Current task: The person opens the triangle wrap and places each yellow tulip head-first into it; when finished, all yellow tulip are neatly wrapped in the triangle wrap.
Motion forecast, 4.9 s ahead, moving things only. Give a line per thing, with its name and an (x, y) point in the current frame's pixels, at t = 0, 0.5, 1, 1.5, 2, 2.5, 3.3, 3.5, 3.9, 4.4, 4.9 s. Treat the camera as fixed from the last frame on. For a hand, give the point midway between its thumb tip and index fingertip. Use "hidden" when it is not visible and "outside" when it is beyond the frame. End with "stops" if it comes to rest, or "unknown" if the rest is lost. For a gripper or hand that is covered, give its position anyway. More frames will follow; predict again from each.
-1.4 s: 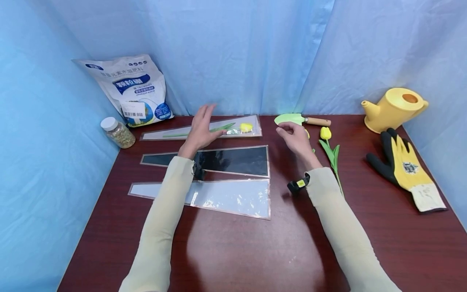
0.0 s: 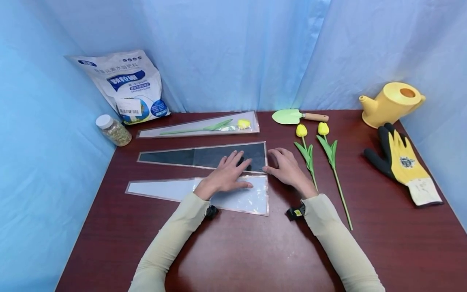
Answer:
right hand: (269, 159) (269, 160) (265, 156) (266, 147) (267, 141) (267, 138) (262, 144) (260, 142) (259, 141) (265, 147) (268, 152)

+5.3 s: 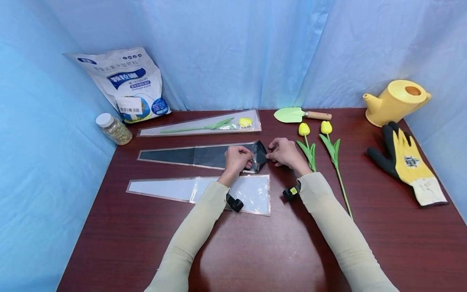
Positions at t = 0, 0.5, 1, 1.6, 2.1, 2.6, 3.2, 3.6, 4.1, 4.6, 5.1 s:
yellow tulip with green stem: (337, 169) (337, 169) (337, 169) (337, 169) (337, 169) (337, 169) (338, 168) (343, 167) (344, 165) (344, 162) (347, 160)
right hand: (271, 153) (271, 149) (294, 145) (333, 151) (344, 162) (339, 173) (340, 174) (343, 173) (342, 169) (342, 166) (344, 162)

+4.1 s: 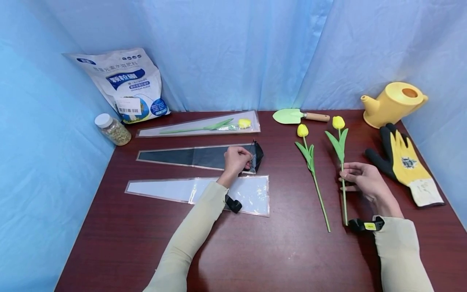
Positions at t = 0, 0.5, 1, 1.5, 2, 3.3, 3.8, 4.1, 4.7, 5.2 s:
yellow tulip with green stem: (342, 165) (342, 163) (345, 161) (352, 157) (358, 155) (356, 149) (341, 144) (326, 140) (315, 138) (317, 137)
right hand: (341, 170) (341, 167) (342, 163) (347, 159) (352, 155) (350, 147) (333, 143) (321, 138) (308, 138) (308, 137)

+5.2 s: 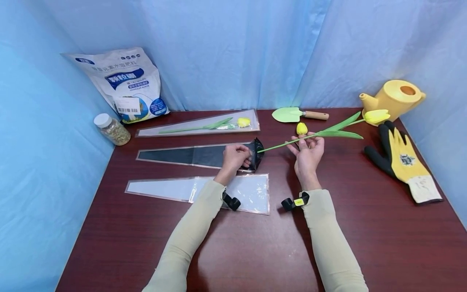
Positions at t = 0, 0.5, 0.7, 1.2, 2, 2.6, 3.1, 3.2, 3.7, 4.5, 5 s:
yellow tulip with green stem: (316, 135) (312, 135) (303, 137) (297, 137) (281, 140) (271, 144) (263, 145) (262, 145) (258, 146) (252, 148) (246, 150)
right hand: (307, 135) (302, 135) (299, 136) (298, 134) (298, 133) (290, 136) (286, 138) (289, 137) (285, 139) (287, 140) (282, 142)

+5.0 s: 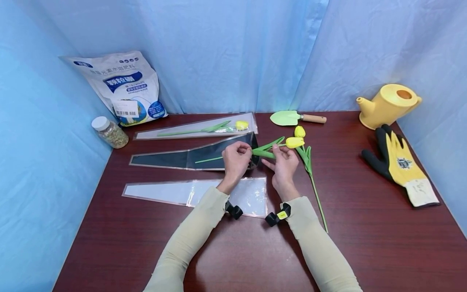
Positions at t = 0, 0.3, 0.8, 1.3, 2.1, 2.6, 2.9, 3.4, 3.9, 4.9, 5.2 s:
black triangular flower wrap: (204, 157) (204, 157) (204, 158) (206, 158) (213, 154) (214, 154) (213, 155) (211, 156) (211, 156) (210, 155) (208, 154)
yellow tulip with green stem: (244, 152) (240, 153) (236, 155) (232, 156) (237, 153) (238, 152) (238, 152) (235, 153) (227, 155) (209, 158) (205, 156)
left hand: (254, 148) (253, 146) (254, 148) (261, 146) (237, 140) (236, 152) (236, 149) (234, 148) stops
right hand: (279, 145) (276, 146) (275, 145) (271, 146) (277, 144) (278, 143) (279, 143) (291, 138) (285, 139) (268, 144) (263, 147)

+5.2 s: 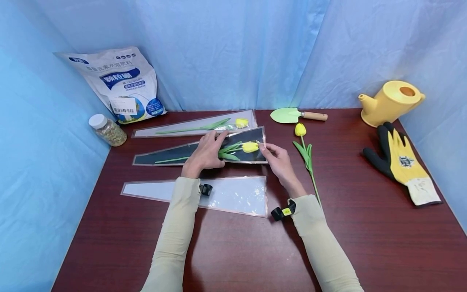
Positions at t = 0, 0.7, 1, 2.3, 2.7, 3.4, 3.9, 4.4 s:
left hand: (232, 146) (229, 146) (228, 145) (238, 163) (240, 180) (248, 193) (249, 191) unknown
right hand: (263, 145) (262, 153) (263, 153) (269, 172) (271, 188) (267, 195) (267, 190) (266, 182)

